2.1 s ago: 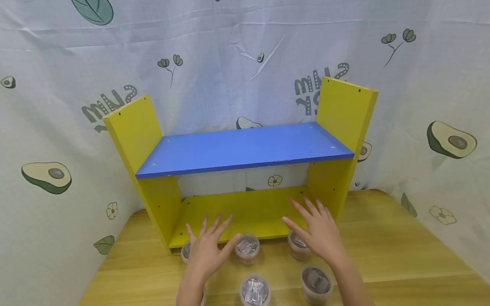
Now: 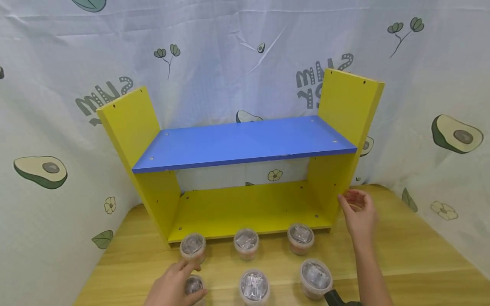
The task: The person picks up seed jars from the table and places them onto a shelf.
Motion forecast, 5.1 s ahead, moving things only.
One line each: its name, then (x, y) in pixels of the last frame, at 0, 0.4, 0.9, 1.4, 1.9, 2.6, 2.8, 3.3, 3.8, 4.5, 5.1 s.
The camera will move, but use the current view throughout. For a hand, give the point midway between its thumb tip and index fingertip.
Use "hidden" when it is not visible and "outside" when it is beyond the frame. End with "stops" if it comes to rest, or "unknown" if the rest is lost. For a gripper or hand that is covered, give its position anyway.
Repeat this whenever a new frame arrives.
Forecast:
clear seed jar with purple label: (194, 290) (194, 290) (195, 291) (194, 290) (193, 291) (196, 273) (198, 269) (198, 259) (196, 250) (195, 243) (189, 236)
left hand: (214, 280) (212, 291) (212, 294) (210, 292) (209, 292) (214, 276) (216, 271) (215, 262) (213, 253) (211, 247) (205, 241)

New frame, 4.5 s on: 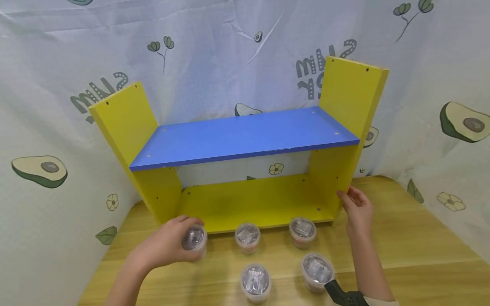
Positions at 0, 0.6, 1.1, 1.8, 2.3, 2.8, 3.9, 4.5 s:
clear seed jar with purple label: (194, 241) (188, 234) (191, 233) (193, 230) (195, 227) (197, 220) (192, 184) (174, 146)
left hand: (211, 244) (205, 238) (208, 238) (211, 238) (213, 235) (215, 225) (208, 184) (188, 137)

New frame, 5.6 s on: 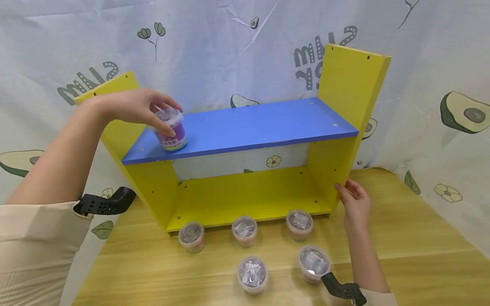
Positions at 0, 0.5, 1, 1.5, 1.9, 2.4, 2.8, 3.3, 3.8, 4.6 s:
left hand: (185, 120) (187, 120) (187, 120) (187, 119) (189, 116) (187, 108) (186, 105) (190, 112) (202, 132) (223, 172)

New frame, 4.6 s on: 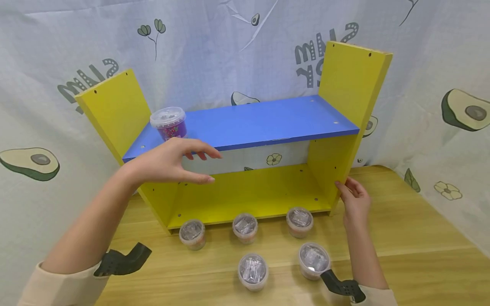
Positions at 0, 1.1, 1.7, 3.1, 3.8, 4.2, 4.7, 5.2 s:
left hand: (224, 170) (251, 215) (260, 241) (270, 280) (269, 280) (270, 280) (271, 274) (271, 272)

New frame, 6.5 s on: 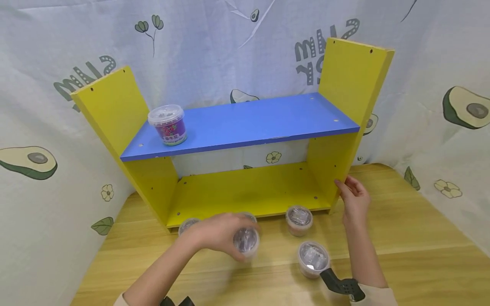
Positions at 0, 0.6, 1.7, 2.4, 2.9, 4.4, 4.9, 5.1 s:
clear seed jar with purple label: (246, 242) (243, 232) (245, 214) (242, 203) (240, 196) (241, 184) (238, 166) (236, 161)
left hand: (262, 250) (258, 238) (260, 216) (259, 205) (257, 199) (259, 186) (256, 168) (254, 162)

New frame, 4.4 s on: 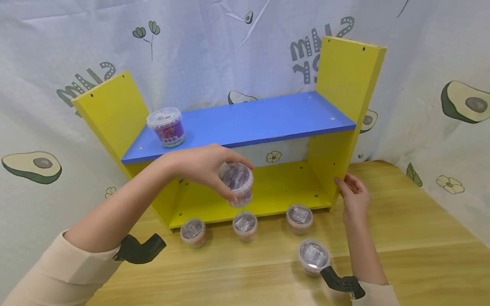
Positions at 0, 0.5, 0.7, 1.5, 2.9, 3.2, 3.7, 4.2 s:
clear seed jar with purple label: (237, 184) (233, 166) (231, 161) (229, 142) (233, 118) stops
left hand: (255, 185) (251, 168) (249, 161) (246, 138) (249, 111) (251, 111) (251, 107) (246, 100)

